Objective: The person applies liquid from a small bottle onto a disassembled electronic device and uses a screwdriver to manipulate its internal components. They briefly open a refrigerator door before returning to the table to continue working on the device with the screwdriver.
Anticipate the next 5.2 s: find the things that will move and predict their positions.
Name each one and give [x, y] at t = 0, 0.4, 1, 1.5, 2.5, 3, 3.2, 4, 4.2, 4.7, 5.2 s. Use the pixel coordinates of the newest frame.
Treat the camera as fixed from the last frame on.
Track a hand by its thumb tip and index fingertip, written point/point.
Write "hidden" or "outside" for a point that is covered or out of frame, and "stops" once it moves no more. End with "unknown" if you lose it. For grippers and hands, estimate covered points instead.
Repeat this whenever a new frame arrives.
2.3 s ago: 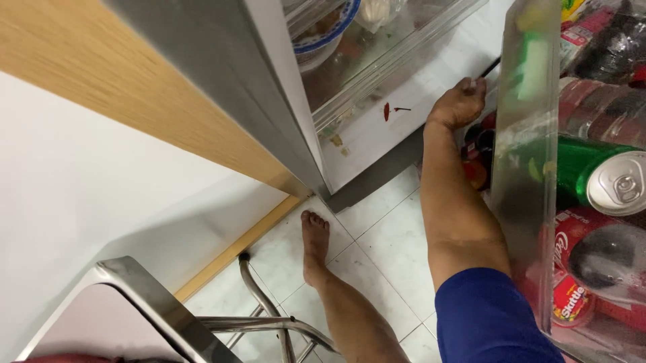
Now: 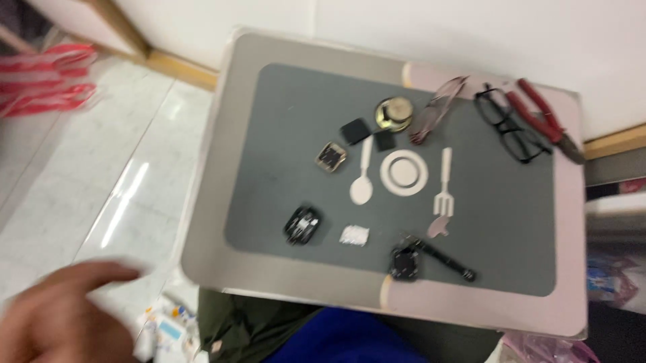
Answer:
black precision screwdriver: [444, 259] [444, 259] [438, 251] [525, 232] [518, 257] [444, 225] [439, 222] [420, 235] [422, 232] [557, 201] [561, 294]
black oval device shell with circuitry: [302, 225] [302, 225] [274, 216] [376, 187] [263, 190] stops
black square smartwatch casing: [405, 264] [405, 264] [405, 264] [405, 264] [405, 264] [365, 235] [362, 232] [371, 235] stops
small silvery circuit board: [354, 235] [354, 235] [354, 235] [354, 235] [354, 235] [345, 221] [341, 215] [327, 193] [316, 184] hidden hidden
left hand: [124, 316]/[125, 270] [268, 250]/[235, 207] [277, 233]/[261, 198] [367, 211]/[384, 161] [370, 289]/[363, 235] [369, 258]/[359, 209] [365, 263]/[353, 199] [376, 257]/[365, 210] [339, 242]/[326, 203] [311, 196]/[314, 182] [450, 92]/[448, 105]

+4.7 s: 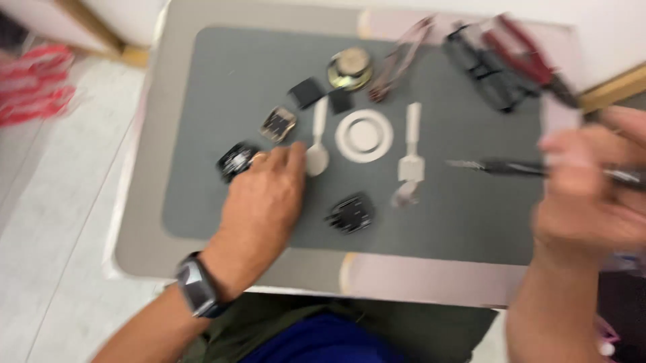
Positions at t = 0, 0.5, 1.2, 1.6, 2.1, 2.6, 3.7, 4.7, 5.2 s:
black precision screwdriver: [545, 169] [547, 271] [543, 245] [407, 202] [396, 202] [398, 202] [391, 205] [370, 213] [367, 217]
left hand: [294, 174]/[297, 160] [437, 68]/[435, 83] [358, 207]/[350, 154] [366, 234]/[352, 195] [364, 230]/[347, 193] [364, 230]/[346, 195] [364, 230]/[346, 194] [363, 228]/[346, 195] [357, 227]/[343, 194]
right hand: [570, 160]/[580, 143] [581, 265]/[600, 247] [573, 231]/[602, 205] [412, 169]/[396, 164] [405, 175]/[391, 170] [407, 173]/[392, 171] [402, 177]/[380, 176] [380, 204]/[360, 201] [361, 213]/[358, 199]

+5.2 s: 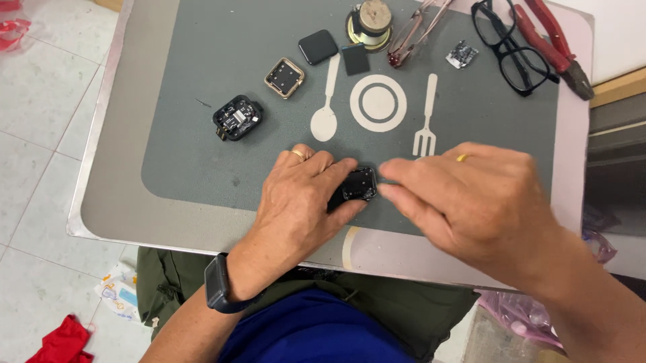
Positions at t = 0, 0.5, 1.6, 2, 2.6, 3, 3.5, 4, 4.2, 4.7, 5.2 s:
black precision screwdriver: [390, 190] [387, 193] [392, 193] [399, 192] [380, 198] [406, 189] [399, 190] [410, 186] [405, 185] [414, 189] [406, 192]
right hand: [383, 186]/[383, 169] [399, 183]/[371, 166] [387, 189]/[382, 170] [386, 185]/[378, 157] [392, 193]/[361, 173] [386, 178]/[381, 162] [394, 182]/[376, 153] [381, 176]/[387, 156] [400, 165]/[392, 148] [389, 181]/[385, 153] [392, 190]/[384, 153]

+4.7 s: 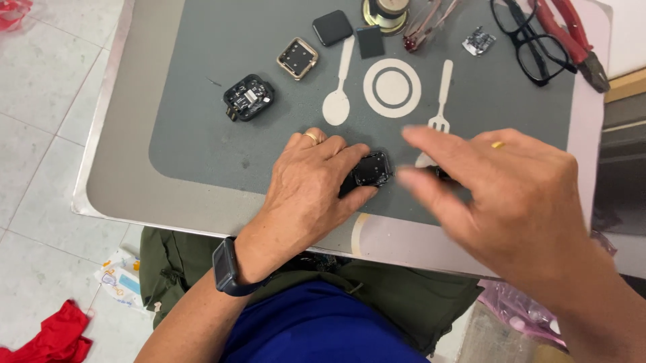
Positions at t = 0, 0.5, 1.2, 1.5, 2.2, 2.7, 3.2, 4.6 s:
black precision screwdriver: [434, 173] [426, 176] [431, 178] [436, 178] [444, 180] [436, 176] [437, 176] [466, 178]
right hand: [407, 165]/[406, 135] [410, 175]/[404, 135] [430, 177]/[415, 133] [428, 171]/[423, 129] [447, 180]/[434, 133] [430, 161]/[416, 132] [437, 168]/[420, 129] [463, 166]/[484, 125]

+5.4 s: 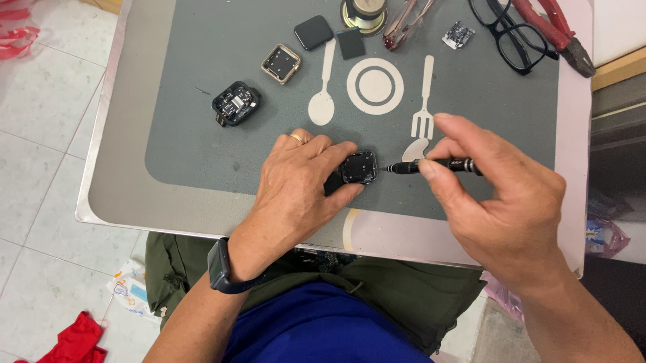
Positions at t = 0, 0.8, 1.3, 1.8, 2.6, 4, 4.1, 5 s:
black precision screwdriver: [434, 166] [428, 141] [430, 140] [431, 140] [408, 145] [401, 123] stops
left hand: [362, 188]/[354, 151] [355, 163]/[346, 153] [346, 158]/[344, 152] [309, 150]/[327, 166] [296, 156]/[306, 186] [306, 149]/[300, 185] stops
right hand: [431, 154]/[443, 118] [440, 121]/[461, 78] [440, 122]/[463, 79] [449, 117]/[478, 79] [427, 122]/[456, 76] [414, 104]/[426, 48] [417, 105]/[431, 48] [413, 108]/[429, 56]

